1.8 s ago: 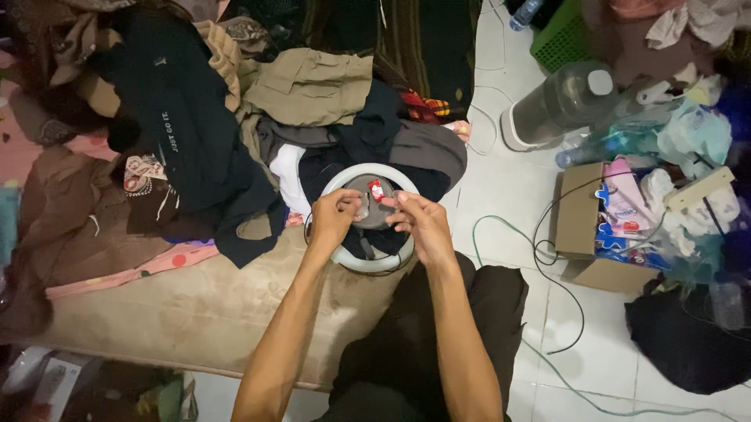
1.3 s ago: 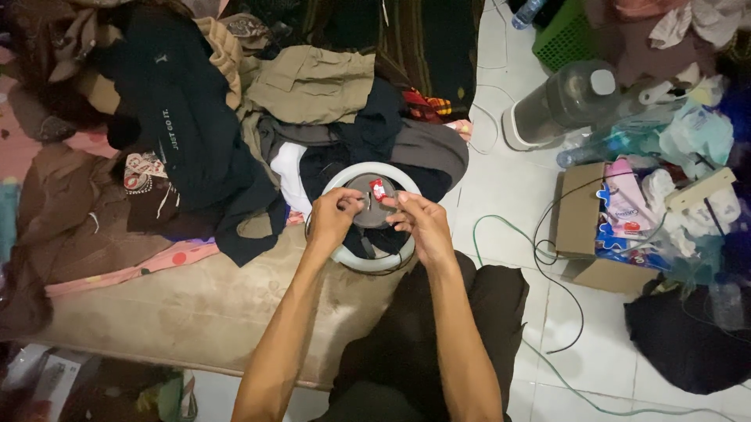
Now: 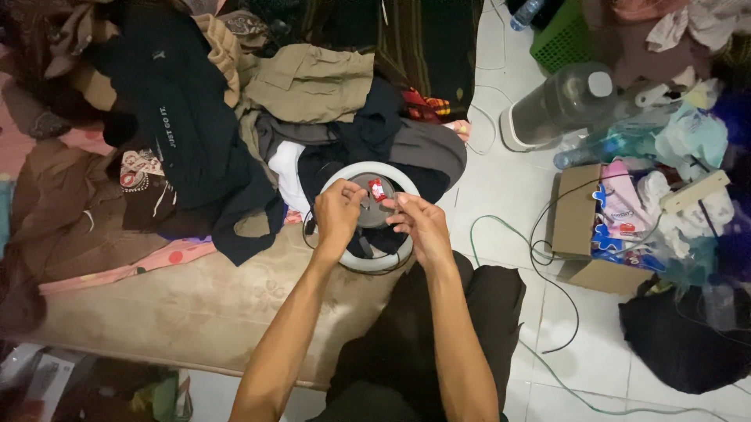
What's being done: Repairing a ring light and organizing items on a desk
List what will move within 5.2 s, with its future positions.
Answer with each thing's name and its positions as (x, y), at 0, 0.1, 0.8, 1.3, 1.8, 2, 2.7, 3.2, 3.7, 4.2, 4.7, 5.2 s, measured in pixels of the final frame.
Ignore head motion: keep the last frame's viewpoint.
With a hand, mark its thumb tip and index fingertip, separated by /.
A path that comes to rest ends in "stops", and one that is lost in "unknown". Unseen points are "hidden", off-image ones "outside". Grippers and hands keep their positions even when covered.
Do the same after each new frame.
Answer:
left hand: (363, 192)/(358, 192) (364, 192)/(358, 192) (365, 189)/(359, 187) (365, 191)/(361, 190) (367, 195)/(362, 192) (368, 199)/(365, 194) (365, 196)/(359, 193) (361, 201)/(351, 190) (367, 198)/(359, 196) (372, 196)/(361, 194) (384, 196)/(378, 191) (391, 213)/(393, 195)

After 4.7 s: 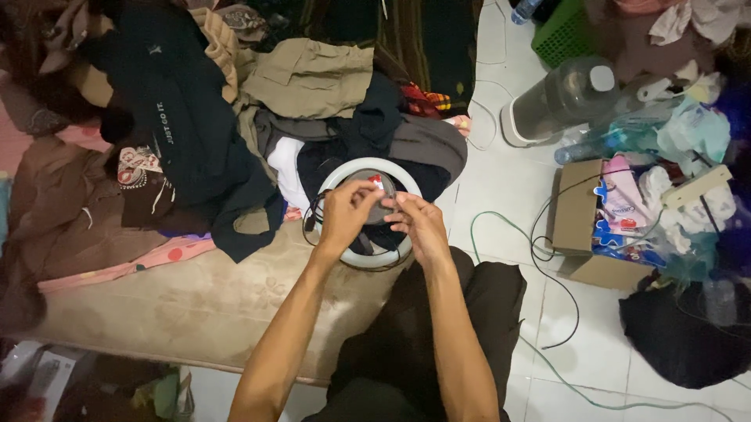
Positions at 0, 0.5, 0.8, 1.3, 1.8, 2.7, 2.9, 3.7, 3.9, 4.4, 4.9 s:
silver coin: hidden hidden (387, 198) (363, 200) (364, 193) hidden hidden hidden hidden hidden hidden
left hand: (383, 192)/(378, 188) (391, 210)/(393, 192) (388, 205)/(390, 191) (357, 196)/(356, 194) (364, 192)/(362, 190) (367, 190)/(362, 191) (378, 190)/(374, 186) (389, 207)/(393, 196) (377, 197)/(386, 193) (360, 195)/(358, 196) (364, 194)/(357, 199)

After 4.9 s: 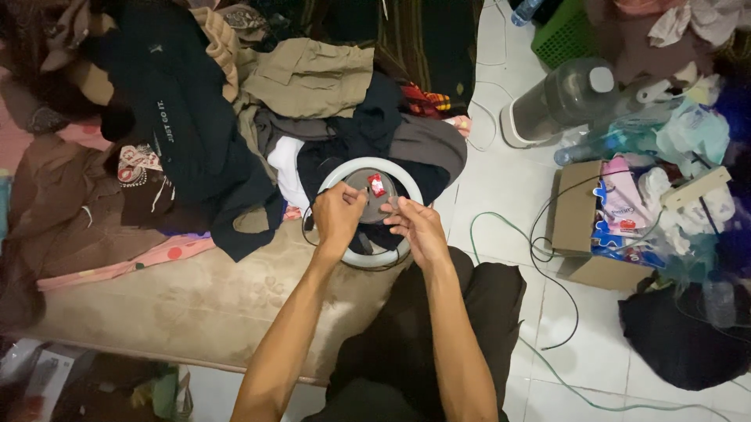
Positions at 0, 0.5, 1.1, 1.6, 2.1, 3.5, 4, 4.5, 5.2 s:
coiled black USB cable: (309, 218) (309, 218) (309, 218) (309, 218) (309, 218) (309, 218) (309, 218) (318, 217) (322, 210)
small stack of coins: (394, 203) (389, 200) (376, 203) hidden hidden hidden hidden hidden hidden
left hand: (363, 194)/(356, 198) (380, 196)/(377, 194) (383, 214)/(383, 197) (369, 202)/(364, 190) (372, 203)/(368, 190) (388, 233)/(350, 172) (339, 224)/(332, 172) (320, 212)/(311, 196) (305, 206)/(299, 202)
right hand: (401, 199)/(390, 199) (396, 198)/(385, 200) (382, 202)/(380, 203) (396, 197)/(387, 197) (398, 199)/(389, 197) (392, 202)/(395, 192) (371, 212)/(387, 184) (348, 231)/(403, 183) (352, 223)/(397, 186)

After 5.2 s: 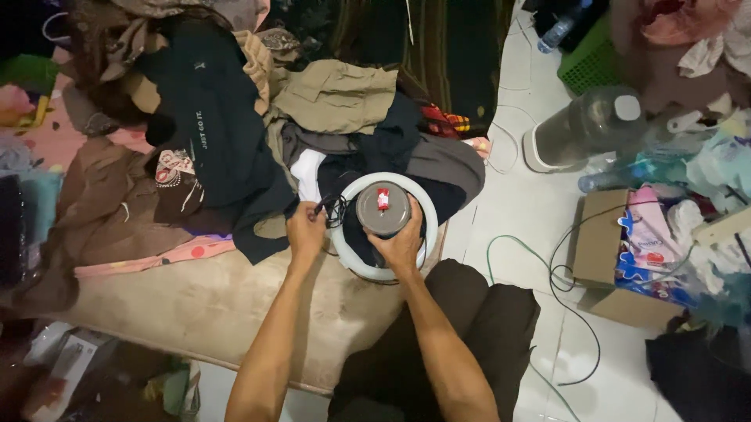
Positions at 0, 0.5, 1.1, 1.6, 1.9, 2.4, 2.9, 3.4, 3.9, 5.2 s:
blue tin can with grey lid: (384, 212) (387, 213) (393, 215) (399, 213) (401, 213) (403, 210) (429, 174) (489, 135) outside hidden
coiled black USB cable: (332, 211) (316, 198) (385, 211) (389, 202) (395, 201) (412, 199) (452, 151) (542, 72) outside hidden
left hand: (322, 213)/(317, 209) (309, 195)/(307, 189) (376, 198)/(381, 207) (385, 203)/(371, 182) (391, 200)/(365, 183) (402, 202)/(384, 176) (431, 164)/(414, 139) (493, 116)/(437, 81) outside unknown
right hand: (366, 233)/(411, 198) (371, 235)/(417, 200) (377, 237)/(420, 202) (372, 235)/(423, 202) (375, 233)/(423, 202) (383, 231)/(428, 197) (408, 206)/(452, 161) (462, 209)/(514, 96) outside/(264, 356) unknown

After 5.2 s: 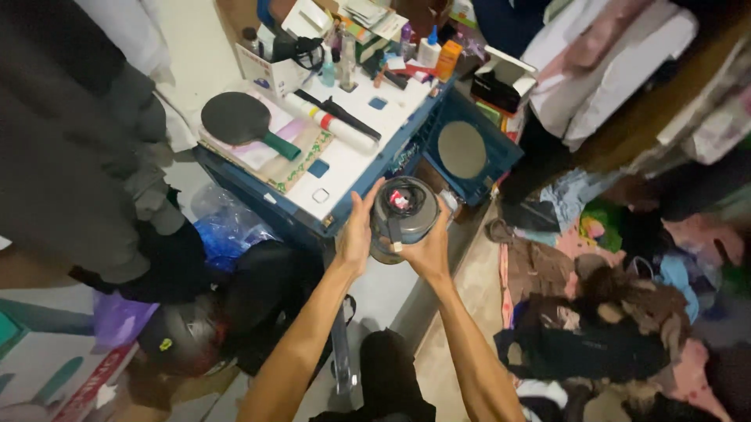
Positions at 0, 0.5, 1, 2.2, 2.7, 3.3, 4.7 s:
blue tin can with grey lid: (401, 218) (387, 110) (341, 120) (330, 137) (339, 123) (300, 72) (259, 89)
black table tennis paddle: (243, 122) (243, 122) (243, 122) (243, 122) (245, 121) (221, 109) (203, 124)
left hand: (351, 189)/(383, 173) (343, 89)/(355, 79) (293, 114)/(303, 99) (297, 135)/(297, 126) (284, 145)/(276, 154) (257, 129)/(233, 141) (251, 152)/(236, 159)
right hand: (381, 243)/(433, 191) (375, 141)/(403, 83) (338, 146)/(347, 88) (331, 167)/(339, 115) (338, 152)/(345, 96) (298, 101)/(312, 39) (265, 112)/(257, 57)

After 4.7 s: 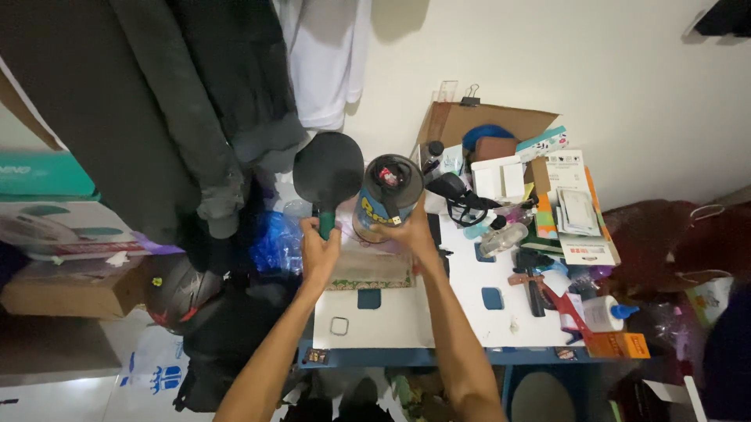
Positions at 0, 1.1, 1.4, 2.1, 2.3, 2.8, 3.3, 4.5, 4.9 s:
black table tennis paddle: (327, 176) (315, 214) (317, 228) (393, 192) (456, 183) (445, 183) (412, 177) (432, 198) hidden
left hand: (333, 231)/(319, 223) (332, 273)/(316, 264) (335, 288)/(318, 278) (318, 260)/(326, 260) (334, 248)/(342, 248) (351, 228)/(346, 205) (358, 223)/(350, 204) (542, 360)/(549, 360) outside
right hand: (366, 222)/(415, 172) (359, 237)/(367, 241) (326, 266)/(332, 277) (388, 268)/(394, 258) (430, 254)/(438, 246) (429, 234)/(437, 229) (400, 218)/(410, 218) (557, 402)/(566, 395) outside

